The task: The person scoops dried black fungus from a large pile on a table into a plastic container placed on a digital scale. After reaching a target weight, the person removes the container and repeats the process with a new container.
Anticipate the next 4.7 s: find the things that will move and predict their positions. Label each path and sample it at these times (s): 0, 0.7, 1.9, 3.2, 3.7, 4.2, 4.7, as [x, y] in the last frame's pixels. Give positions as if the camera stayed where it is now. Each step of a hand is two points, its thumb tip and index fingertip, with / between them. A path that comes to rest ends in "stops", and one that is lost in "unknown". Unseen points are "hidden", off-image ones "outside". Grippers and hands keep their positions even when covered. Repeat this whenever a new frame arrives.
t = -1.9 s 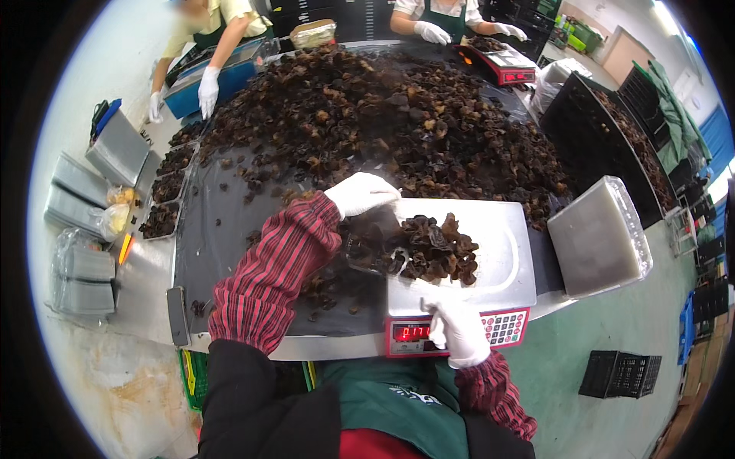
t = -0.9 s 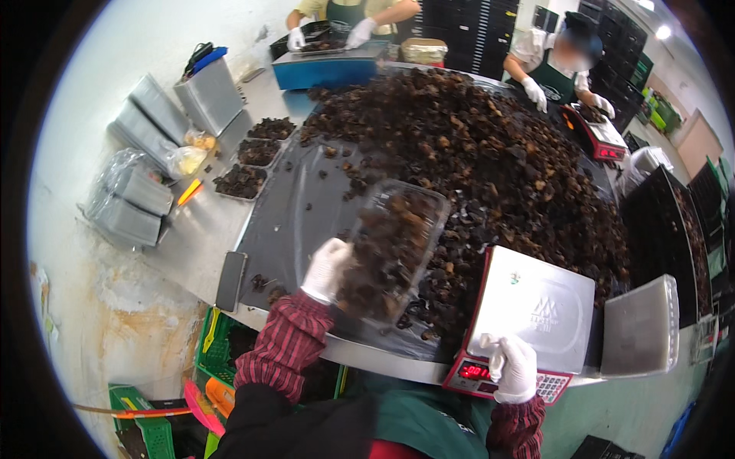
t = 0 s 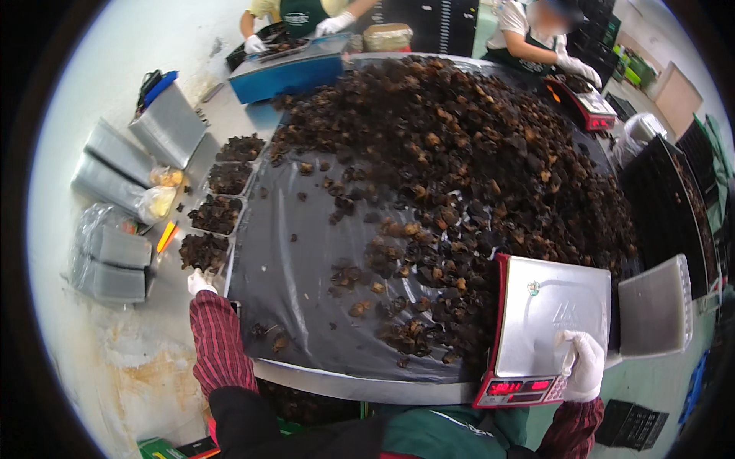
clear plastic container: [204, 250] [223, 215] stops
left hand: [196, 266]/[195, 269] [307, 212]/[309, 200] [397, 314]/[405, 296] [381, 260]/[402, 248] [429, 302]/[438, 290] [427, 282]/[431, 241] [400, 270]/[398, 265]
right hand: [582, 332]/[565, 339] [701, 316]/[705, 317] [685, 308]/[685, 308] [686, 318]/[685, 322] [695, 313]/[695, 309] [556, 369]/[557, 361] [584, 361]/[593, 351]

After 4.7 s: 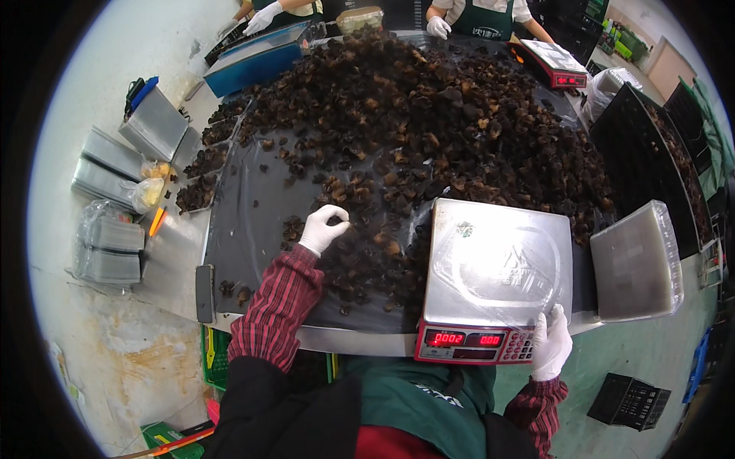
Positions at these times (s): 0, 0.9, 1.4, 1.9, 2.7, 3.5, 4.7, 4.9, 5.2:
clear plastic container: [511, 266] [472, 257] [467, 260] [467, 260] [471, 259] [483, 256] [469, 255] [475, 260] [478, 258]
left hand: [346, 225]/[344, 220] [386, 219]/[387, 206] [264, 278]/[261, 277] [349, 290]/[355, 260] [328, 248]/[326, 234] [482, 277]/[482, 260] [413, 211]/[424, 190] [494, 276]/[512, 250] [457, 254]/[468, 232]
right hand: [545, 316]/[557, 307] [537, 292]/[540, 284] [555, 292]/[558, 286] [560, 301]/[561, 291] [516, 307]/[517, 292] [536, 285]/[547, 269] [517, 241]/[515, 233] [526, 262]/[524, 252] [537, 280]/[539, 245]

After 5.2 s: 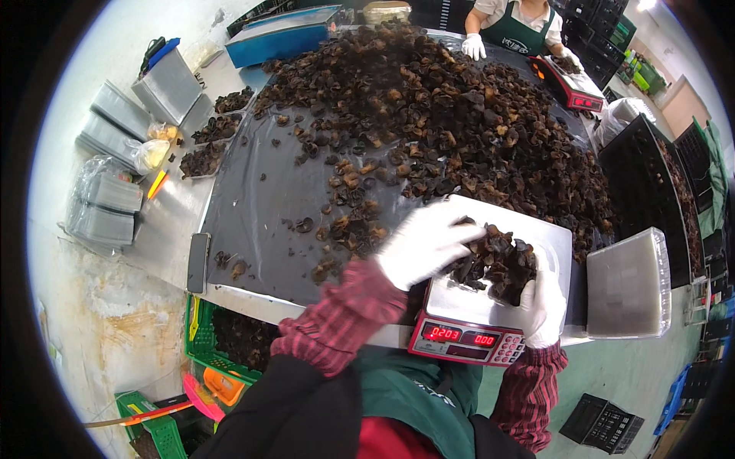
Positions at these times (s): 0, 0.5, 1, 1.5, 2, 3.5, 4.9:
clear plastic container: [482, 257] [482, 255] [482, 255] [482, 255] [488, 258] [207, 204] [193, 176]
left hand: [464, 251]/[477, 230] [359, 234]/[368, 224] [460, 234]/[481, 220] [407, 209]/[411, 202] [449, 241]/[460, 230] [191, 227]/[189, 225] [363, 289]/[380, 267]
right hand: [536, 286]/[543, 252] [546, 304]/[552, 282] [545, 307]/[553, 289] [549, 311]/[556, 297] [548, 316]/[554, 305] [440, 274]/[423, 282] [678, 293]/[680, 301]

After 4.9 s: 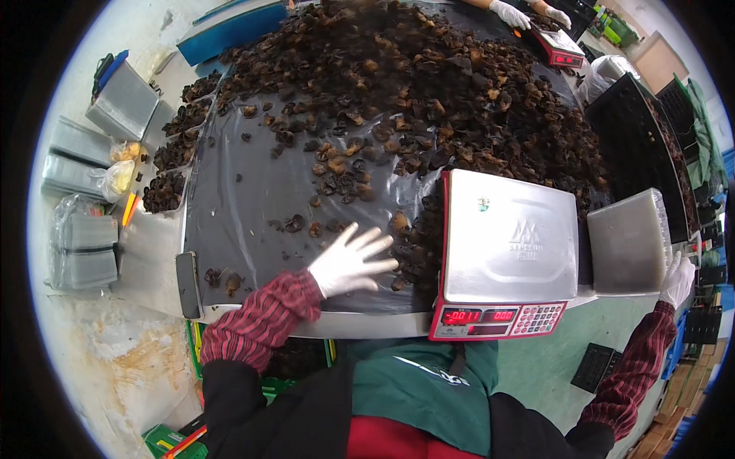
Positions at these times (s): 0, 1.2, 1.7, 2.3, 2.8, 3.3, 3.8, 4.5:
left hand: [371, 280]/[386, 254] [327, 193]/[330, 169] [348, 254]/[345, 240] [314, 215]/[308, 213] [234, 261]/[233, 256] [359, 252]/[369, 224] [372, 221]/[374, 192] [372, 157]/[371, 152]
right hand: [679, 255]/[681, 263] [667, 263]/[667, 259] [668, 264]/[669, 259] [667, 264]/[668, 260] [667, 265]/[668, 260] [668, 265]/[668, 261] [667, 265]/[664, 267] [571, 295]/[570, 281]

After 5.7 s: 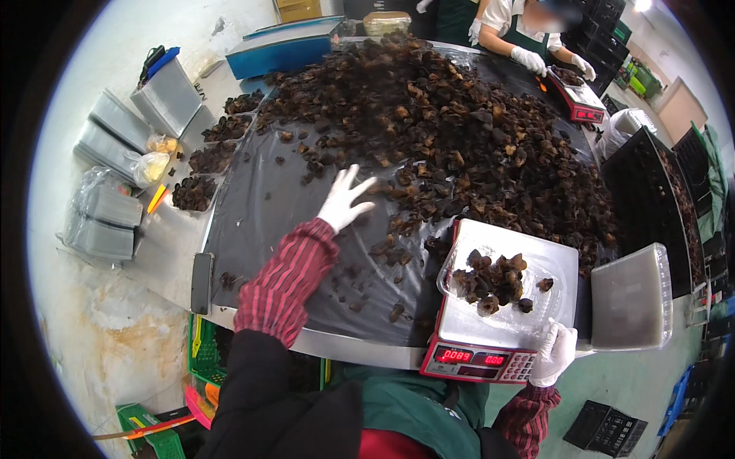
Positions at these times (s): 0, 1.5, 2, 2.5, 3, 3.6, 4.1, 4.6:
left hand: [371, 205]/[374, 179] [513, 296]/[528, 274] [420, 245]/[423, 224] [431, 216]/[446, 197] [393, 220]/[405, 210] [488, 290]/[502, 262] [399, 227]/[407, 208] [390, 230]/[394, 223]
right hand: [553, 326]/[553, 321] [546, 299]/[556, 281] [546, 306]/[561, 285] [529, 312]/[542, 287] [544, 310]/[554, 296] [551, 314]/[560, 304] [566, 323]/[572, 315] [561, 325]/[567, 319]

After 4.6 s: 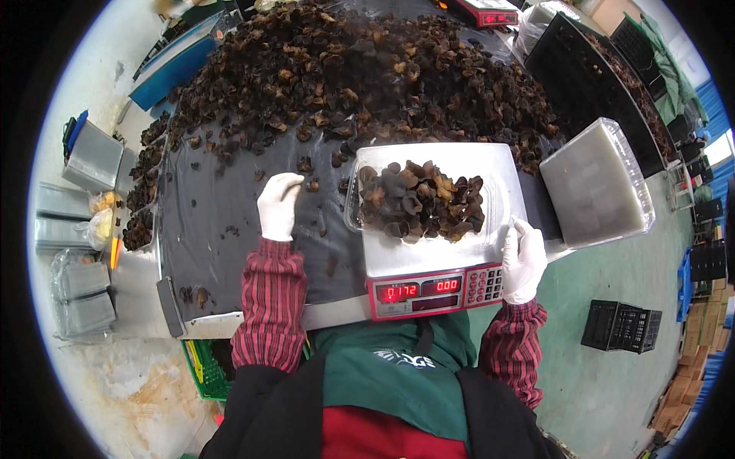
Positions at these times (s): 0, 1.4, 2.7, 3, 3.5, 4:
clear plastic container: [418, 202] [310, 237] [137, 211] stops
left hand: [298, 188]/[300, 180] [278, 239]/[275, 246] [150, 245]/[147, 242] [131, 246]/[125, 239] [452, 135]/[462, 132] [311, 168]/[314, 158]
right hand: [511, 229]/[517, 220] [370, 240]/[362, 254] [463, 192]/[456, 200] [630, 178]/[640, 187] [614, 189]/[623, 188] [611, 186]/[625, 197]

